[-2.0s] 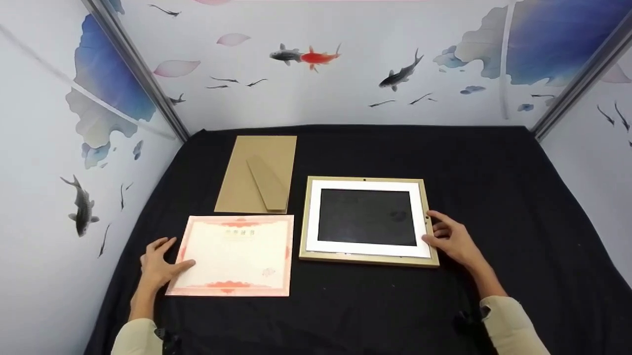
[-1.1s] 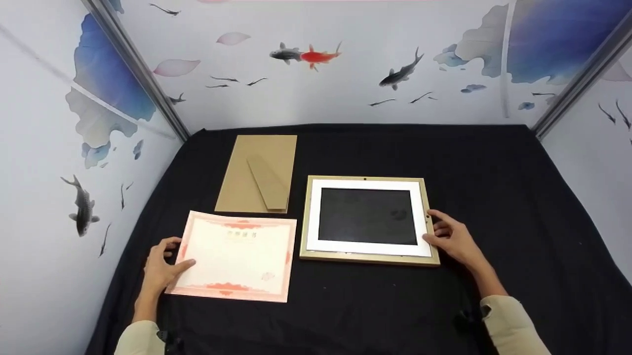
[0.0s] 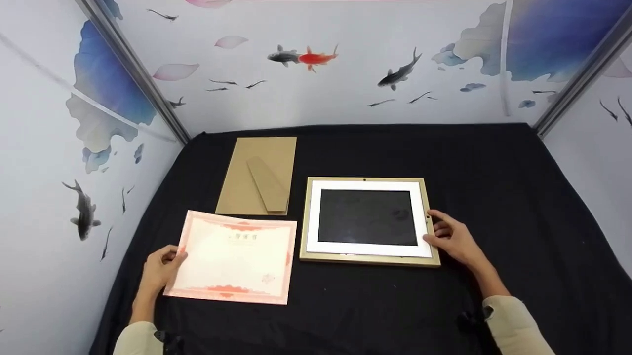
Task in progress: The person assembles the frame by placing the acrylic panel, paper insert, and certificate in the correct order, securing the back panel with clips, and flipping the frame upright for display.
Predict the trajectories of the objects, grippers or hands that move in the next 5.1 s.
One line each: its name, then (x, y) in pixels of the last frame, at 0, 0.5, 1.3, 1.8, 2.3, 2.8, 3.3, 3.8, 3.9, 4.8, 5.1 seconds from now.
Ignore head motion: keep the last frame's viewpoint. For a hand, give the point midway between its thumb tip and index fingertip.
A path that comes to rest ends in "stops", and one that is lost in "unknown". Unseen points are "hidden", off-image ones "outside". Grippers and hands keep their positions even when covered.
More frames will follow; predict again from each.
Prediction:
red-bordered certificate: (235, 256) (218, 243) (240, 221) (234, 214) (247, 209) (267, 205) (281, 203) (304, 200) (310, 200) (335, 206) (344, 208)
left hand: (192, 254) (173, 246) (196, 224) (189, 217) (201, 214) (222, 212) (236, 211) (258, 207) (263, 206) (288, 207) (297, 210)
right hand: (429, 225) (429, 226) (429, 225) (429, 225) (429, 225) (429, 225) (430, 224) (433, 217) (432, 214) (412, 203) (408, 202)

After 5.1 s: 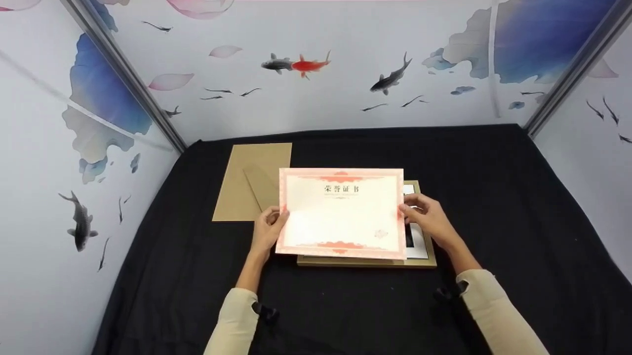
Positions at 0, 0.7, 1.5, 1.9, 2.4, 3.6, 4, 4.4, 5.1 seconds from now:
red-bordered certificate: (341, 212) (352, 216) (377, 203) (377, 197) (376, 191) (331, 147) (325, 154) (324, 156) (332, 157)
left hand: (293, 215) (300, 219) (325, 226) (329, 223) (325, 222) (298, 198) (304, 205) (305, 208) (317, 212)
right hand: (403, 204) (410, 209) (434, 201) (433, 198) (432, 195) (440, 201) (438, 209) (431, 213) (405, 209)

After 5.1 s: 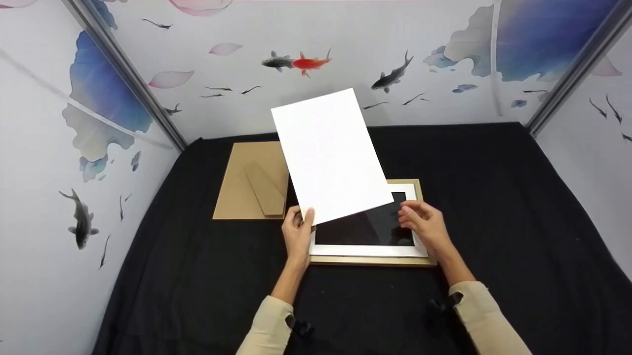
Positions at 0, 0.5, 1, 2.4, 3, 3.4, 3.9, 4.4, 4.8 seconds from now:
red-bordered certificate: (332, 156) (336, 158) (345, 157) (369, 205) (360, 217) (357, 221) (352, 215) (357, 210) (362, 212)
left hand: (317, 210) (323, 212) (329, 214) (296, 197) (307, 202) (304, 213) (298, 219) (304, 212) (310, 211)
right hand: (406, 208) (388, 205) (387, 205) (433, 215) (426, 212) (423, 209) (414, 216) (417, 212) (420, 214)

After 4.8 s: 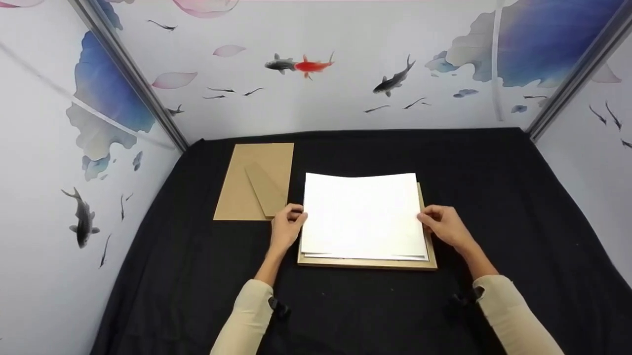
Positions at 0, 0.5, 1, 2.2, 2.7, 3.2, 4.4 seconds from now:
left hand: (310, 213) (312, 220) (310, 223) (315, 226) (317, 222) (312, 225) (264, 217)

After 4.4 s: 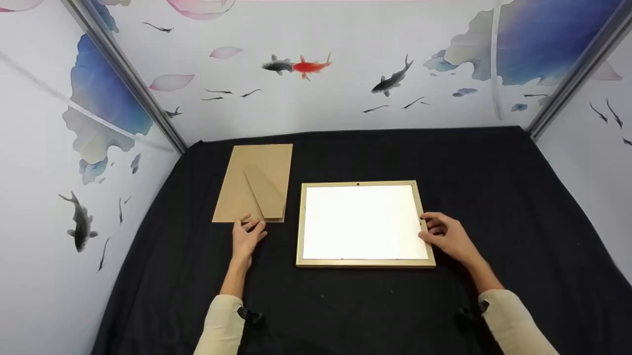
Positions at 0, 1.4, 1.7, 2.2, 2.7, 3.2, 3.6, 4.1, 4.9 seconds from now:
brown back panel with stand: (254, 181) (254, 182) (254, 182) (249, 182) (244, 168) (235, 150) (232, 135) (252, 129) (284, 125)
left hand: (263, 219) (273, 212) (272, 212) (266, 216) (263, 216) (254, 210) (251, 204) (262, 201) (281, 202)

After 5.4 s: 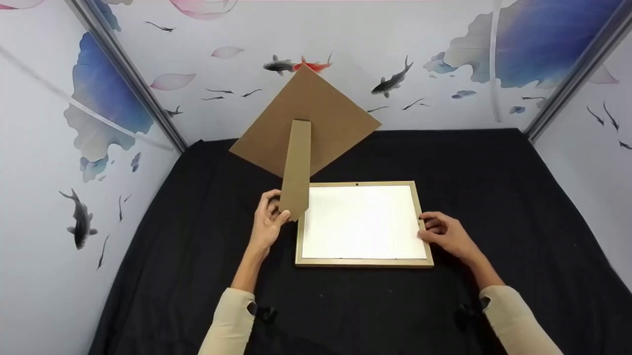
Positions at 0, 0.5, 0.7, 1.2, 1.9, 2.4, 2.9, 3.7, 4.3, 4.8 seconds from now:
brown back panel with stand: (304, 127) (317, 137) (319, 138) (324, 143) (333, 153) (338, 160) (350, 176) (369, 196) (369, 212) (367, 216)
left hand: (292, 203) (291, 209) (291, 210) (292, 212) (294, 213) (296, 209) (305, 210) (319, 213) (321, 224) (319, 228)
right hand: (423, 226) (423, 210) (422, 200) (411, 185) (398, 180) (403, 190) (411, 208) (425, 229) (428, 243) (426, 247)

